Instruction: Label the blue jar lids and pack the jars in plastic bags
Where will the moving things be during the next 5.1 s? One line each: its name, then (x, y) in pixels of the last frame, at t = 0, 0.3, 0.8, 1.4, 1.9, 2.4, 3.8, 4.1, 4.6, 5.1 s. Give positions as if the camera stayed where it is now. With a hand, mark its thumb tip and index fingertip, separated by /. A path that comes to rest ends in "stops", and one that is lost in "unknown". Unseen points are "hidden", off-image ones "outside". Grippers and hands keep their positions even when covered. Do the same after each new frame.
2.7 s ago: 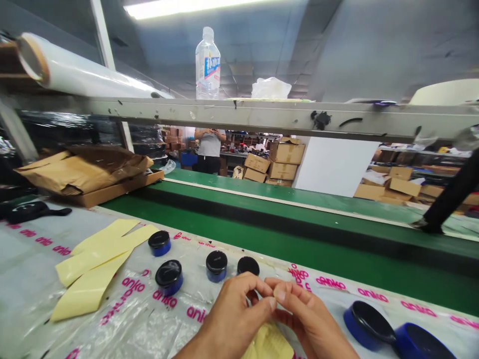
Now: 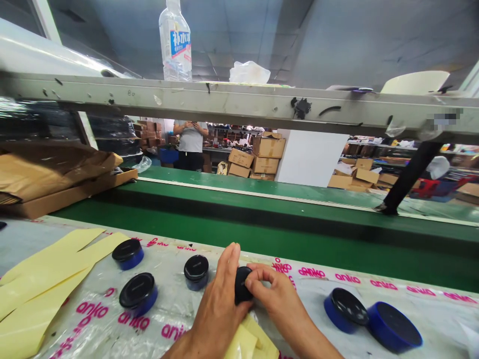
blue jar with black lid: (346, 310) (346, 310) (346, 310) (346, 310) (346, 310) hidden (340, 305) (338, 310) (327, 309) (331, 311)
left hand: (240, 297)/(238, 249) (237, 298)/(239, 249) (236, 297)/(240, 251) (239, 292)/(236, 244) (274, 299)/(276, 278) (339, 339)/(338, 293) (356, 337)/(347, 297) (348, 344)/(345, 286) (332, 337)/(326, 284) (330, 334)/(322, 285)
right hand: (249, 280)/(249, 290) (249, 278)/(249, 290) (247, 280)/(249, 288) (259, 257)/(253, 263) (277, 269)/(268, 267) (355, 295)/(341, 302) (359, 294)/(371, 308) (367, 284)/(377, 301) (357, 306)/(362, 318) (343, 302)/(354, 318)

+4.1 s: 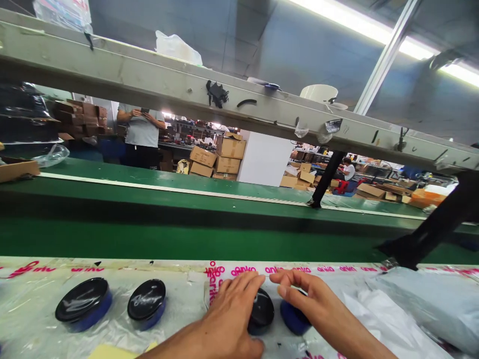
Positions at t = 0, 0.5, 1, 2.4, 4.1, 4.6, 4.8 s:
blue jar with black lid: (260, 311) (253, 312) (252, 315) (251, 312) (251, 316) stops
left hand: (258, 352)/(266, 286) (247, 347)/(251, 286) (244, 345)/(247, 288) (242, 339)/(248, 282) unknown
right hand: (277, 283)/(284, 298) (268, 308)/(273, 319) (256, 307)/(265, 321) (260, 301)/(256, 293) unknown

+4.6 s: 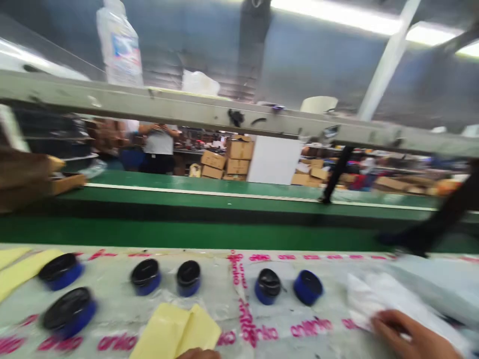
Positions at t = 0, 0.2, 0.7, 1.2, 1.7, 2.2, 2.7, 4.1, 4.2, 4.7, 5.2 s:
small clear plastic bag: hidden (388, 299) (410, 303) (348, 283) (248, 280) (213, 286) (201, 266) (194, 256) (195, 257) (196, 262) (196, 260)

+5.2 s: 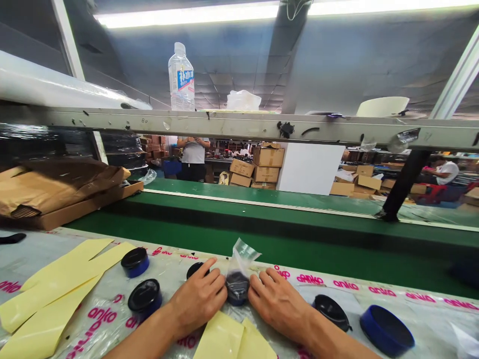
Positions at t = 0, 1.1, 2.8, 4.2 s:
blue jar with black lid: (237, 287) (236, 283) (253, 268) (250, 276)
small clear plastic bag: (240, 269) (239, 268) (252, 264) (249, 272)
left hand: (222, 289)/(219, 297) (225, 289)/(220, 298) (241, 252)/(236, 252) (259, 280)/(243, 244)
right hand: (257, 294)/(256, 297) (257, 293)/(254, 296) (269, 257)/(270, 261) (259, 262)/(260, 259)

